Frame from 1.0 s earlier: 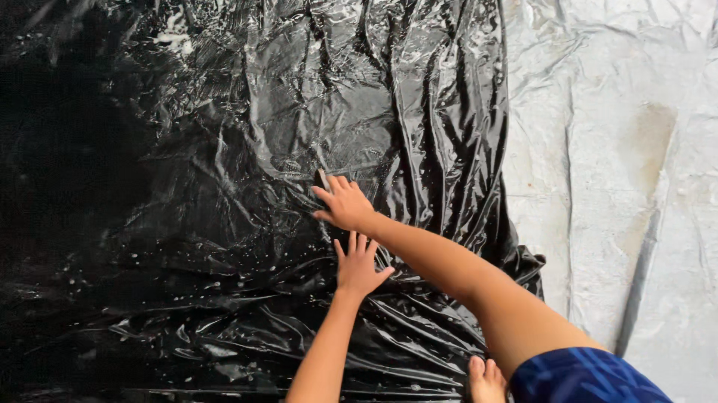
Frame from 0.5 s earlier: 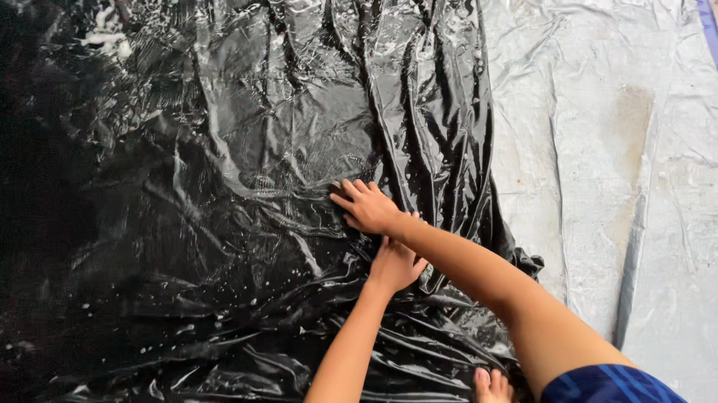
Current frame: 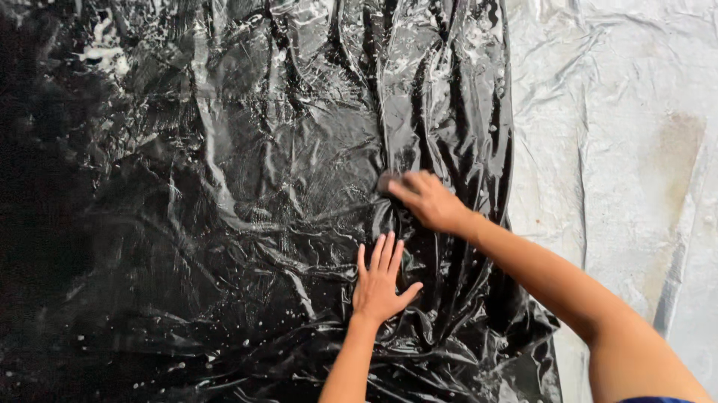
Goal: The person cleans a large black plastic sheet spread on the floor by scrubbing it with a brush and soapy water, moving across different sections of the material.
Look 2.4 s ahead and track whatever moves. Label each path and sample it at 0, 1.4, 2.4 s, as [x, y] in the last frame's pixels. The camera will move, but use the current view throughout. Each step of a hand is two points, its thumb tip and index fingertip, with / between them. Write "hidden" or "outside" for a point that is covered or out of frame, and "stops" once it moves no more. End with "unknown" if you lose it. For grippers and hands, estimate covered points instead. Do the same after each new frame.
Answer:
small scrub brush: [393, 184] [448, 166] [491, 169]
right hand: [403, 206]/[384, 189] [462, 187]/[444, 169] [499, 187]/[484, 171]

